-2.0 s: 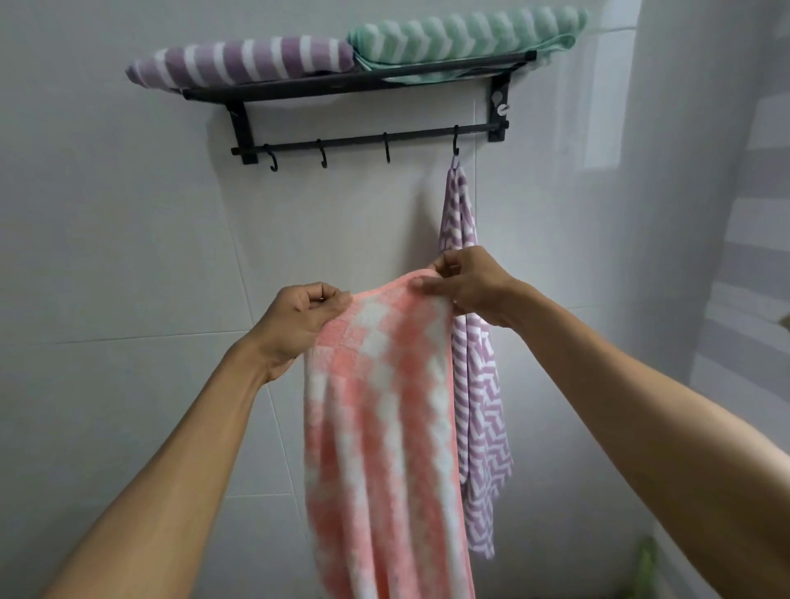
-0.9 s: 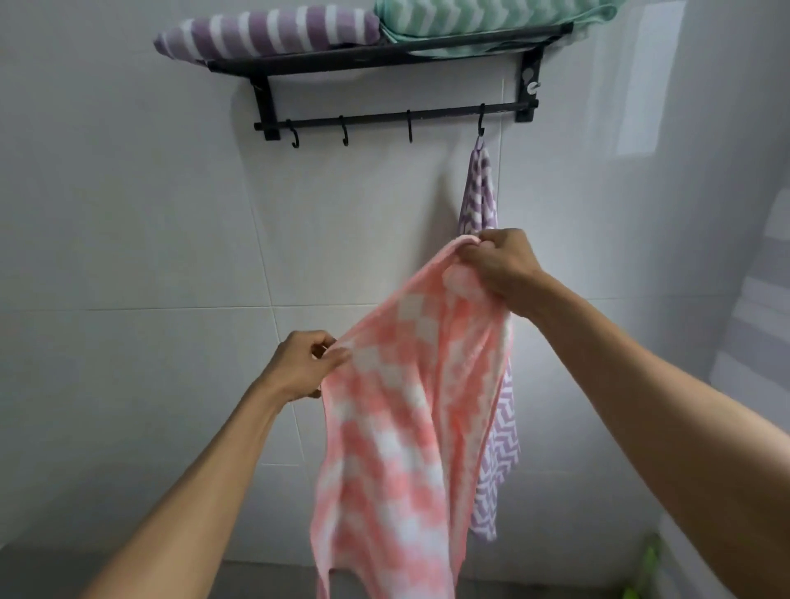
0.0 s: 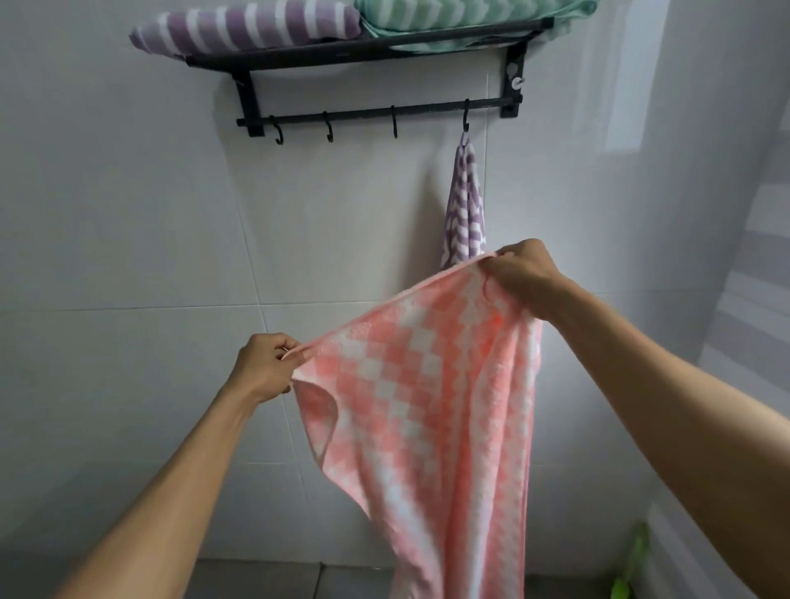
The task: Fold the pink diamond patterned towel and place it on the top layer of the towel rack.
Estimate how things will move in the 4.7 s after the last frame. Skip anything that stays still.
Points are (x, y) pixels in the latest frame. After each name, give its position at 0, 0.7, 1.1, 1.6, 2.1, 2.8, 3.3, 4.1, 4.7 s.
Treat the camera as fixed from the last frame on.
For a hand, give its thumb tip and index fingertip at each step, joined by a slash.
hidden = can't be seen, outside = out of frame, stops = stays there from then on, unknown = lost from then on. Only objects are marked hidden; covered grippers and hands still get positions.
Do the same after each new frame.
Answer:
pink diamond patterned towel: (438, 408) (450, 438) (404, 440) (380, 442) (406, 439) (380, 430) (390, 400) (413, 406) (420, 395)
left hand: (313, 352)/(305, 359) (372, 293)/(371, 300) (384, 288)/(378, 290) (357, 284)/(377, 288) (356, 295)/(366, 284) (244, 303)/(255, 298) (231, 250)/(241, 251) (268, 250)/(277, 257) (272, 246)/(272, 252)
right hand: (490, 267)/(483, 277) (437, 263)/(445, 263) (405, 301)/(395, 282) (362, 294)/(373, 301) (358, 287)/(383, 300) (484, 313)/(518, 309) (483, 252)/(490, 246) (490, 275)/(509, 256) (493, 245)/(503, 238)

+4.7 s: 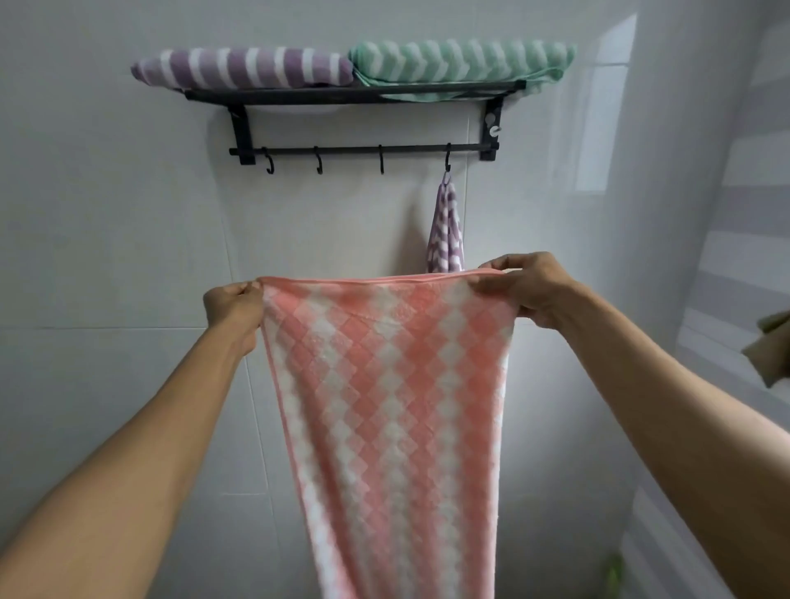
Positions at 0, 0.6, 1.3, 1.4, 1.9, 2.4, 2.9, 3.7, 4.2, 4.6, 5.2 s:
pink diamond patterned towel: (397, 426) (398, 417) (385, 469) (379, 477) (394, 462) (400, 484) (382, 449) (382, 511) (384, 510) (397, 483) (384, 499)
left hand: (256, 276)/(256, 282) (288, 311)/(289, 320) (295, 393)/(289, 412) (275, 355)/(275, 375) (309, 394)/(307, 406) (274, 346)/(274, 362) (277, 323)/(288, 337) (273, 419)/(275, 424) (269, 404)/(273, 405) (277, 360)/(253, 354) (276, 360)/(258, 356)
right hand: (468, 283)/(477, 277) (497, 249)/(500, 256) (464, 383)/(462, 383) (476, 343)/(464, 356) (467, 323)/(455, 327) (468, 392)/(462, 401) (485, 300)/(463, 318) (469, 398)/(456, 396) (471, 373)/(465, 377) (482, 345)/(484, 350) (482, 340)/(491, 337)

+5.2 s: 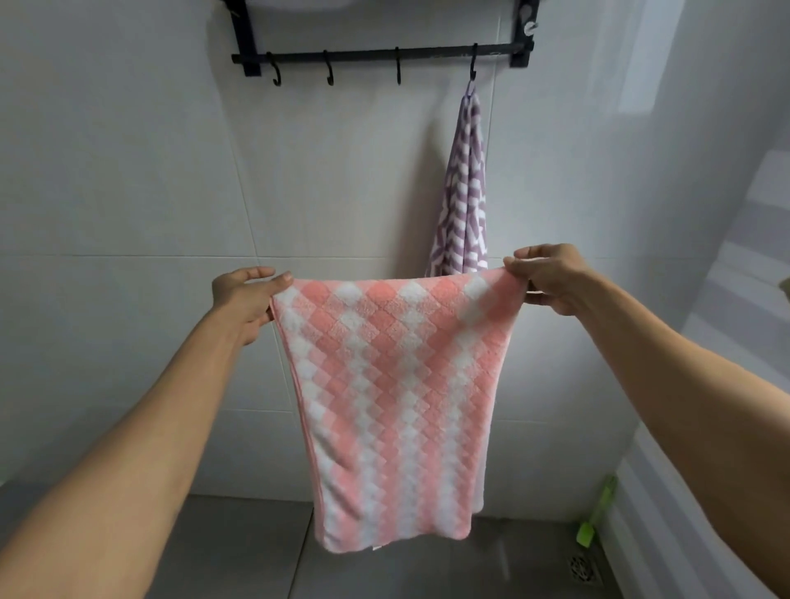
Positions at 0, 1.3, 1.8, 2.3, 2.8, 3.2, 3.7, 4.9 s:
pink diamond patterned towel: (397, 405) (388, 412) (382, 393) (383, 410) (380, 433) (385, 399) (383, 400) (379, 376)
left hand: (293, 275)/(275, 271) (288, 333)/(270, 307) (269, 281)/(263, 274) (285, 286)/(289, 307) (293, 346)/(291, 355) (285, 329)/(290, 337) (289, 313)/(270, 318) (283, 310)/(261, 293)
right hand: (502, 261)/(511, 259) (481, 304)/(483, 290) (482, 272)/(487, 266) (486, 289)/(476, 309) (474, 346)/(470, 356) (481, 320)/(473, 328) (477, 316)/(477, 320) (483, 298)/(478, 275)

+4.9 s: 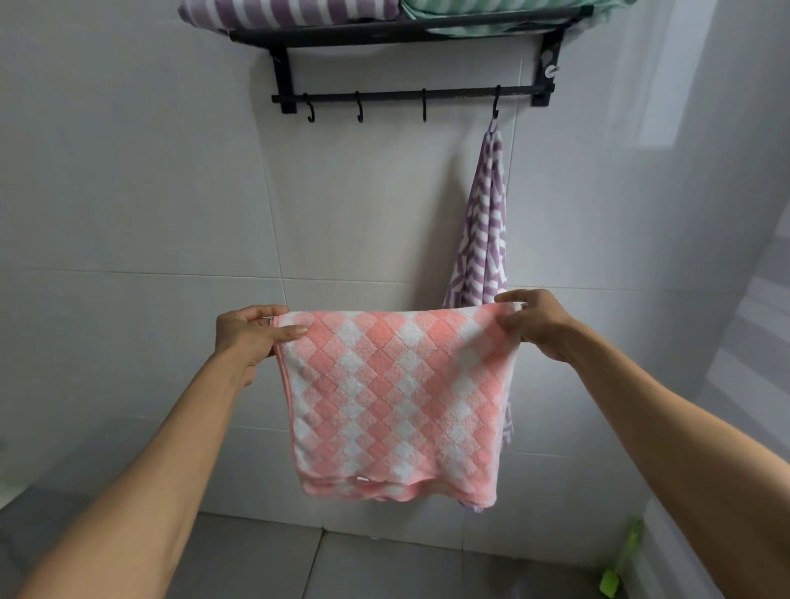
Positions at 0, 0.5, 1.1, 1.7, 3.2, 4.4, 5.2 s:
pink diamond patterned towel: (397, 401) (385, 369) (385, 444) (383, 388) (375, 452) (365, 409) (272, 88)
left hand: (307, 333)/(288, 316) (289, 311)/(274, 295) (296, 351)/(305, 373) (308, 361)/(304, 323) (290, 396)/(290, 410) (206, 334)/(207, 326) outside
right hand: (503, 328)/(497, 305) (490, 284)/(493, 273) (471, 364)/(457, 380) (474, 346)/(463, 340) (498, 416)/(477, 427) (530, 382)/(497, 379) (431, 15)/(428, 5)

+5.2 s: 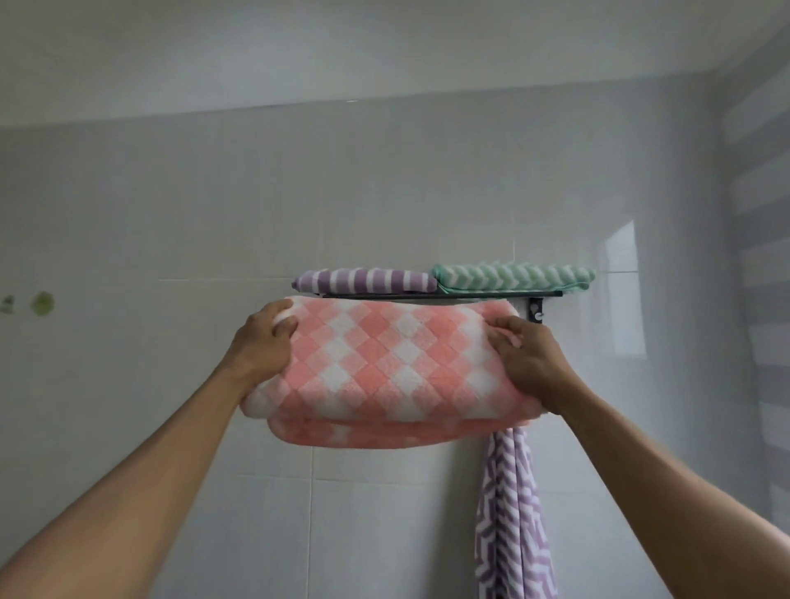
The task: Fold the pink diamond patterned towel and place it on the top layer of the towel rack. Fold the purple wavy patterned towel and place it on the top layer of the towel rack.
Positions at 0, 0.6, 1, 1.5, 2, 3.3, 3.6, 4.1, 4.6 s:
pink diamond patterned towel: (393, 368) (372, 276) (372, 242) (371, 262) (368, 261) (371, 265) (363, 264) stops
left hand: (292, 316)/(292, 302) (290, 243)/(289, 238) (304, 216)/(309, 214) (320, 256)/(317, 263) (309, 271)/(306, 272) (338, 261)/(339, 265) (352, 294)/(349, 308) (449, 377)/(451, 389) (514, 489)/(511, 490)
right hand: (489, 331)/(484, 322) (427, 248)/(429, 244) (423, 225)/(420, 222) (424, 255)/(422, 262) (422, 257)/(422, 263) (382, 281)/(386, 278) (403, 315)/(406, 313) (541, 394)/(535, 390) (592, 505)/(585, 500)

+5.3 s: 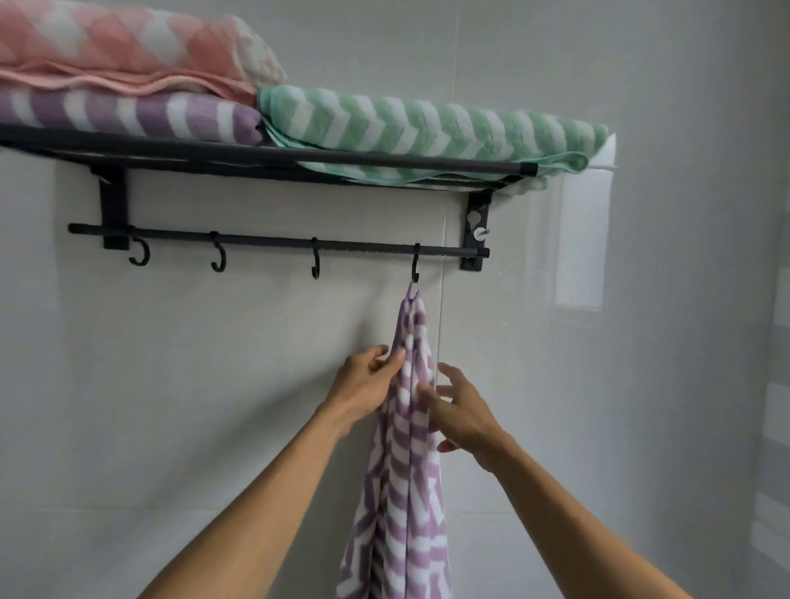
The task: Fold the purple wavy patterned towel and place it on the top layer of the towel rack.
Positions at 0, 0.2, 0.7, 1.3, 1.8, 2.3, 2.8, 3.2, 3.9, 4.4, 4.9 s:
purple wavy patterned towel: (401, 469) (400, 460) (406, 460) outside outside outside outside outside outside outside outside
left hand: (409, 344)/(401, 351) (414, 340)/(412, 342) (402, 314)/(389, 313) (293, 334)/(298, 325) outside outside outside (83, 506)/(96, 483) (220, 455)/(241, 444) (310, 436)/(319, 416) (263, 434)/(268, 422)
right hand: (417, 382)/(438, 364) (424, 368)/(421, 359) (440, 340)/(453, 350) outside outside outside (270, 582)/(220, 565) (112, 574)/(134, 498) (344, 500)/(324, 469) (257, 586)/(308, 529) (349, 465)/(348, 472)

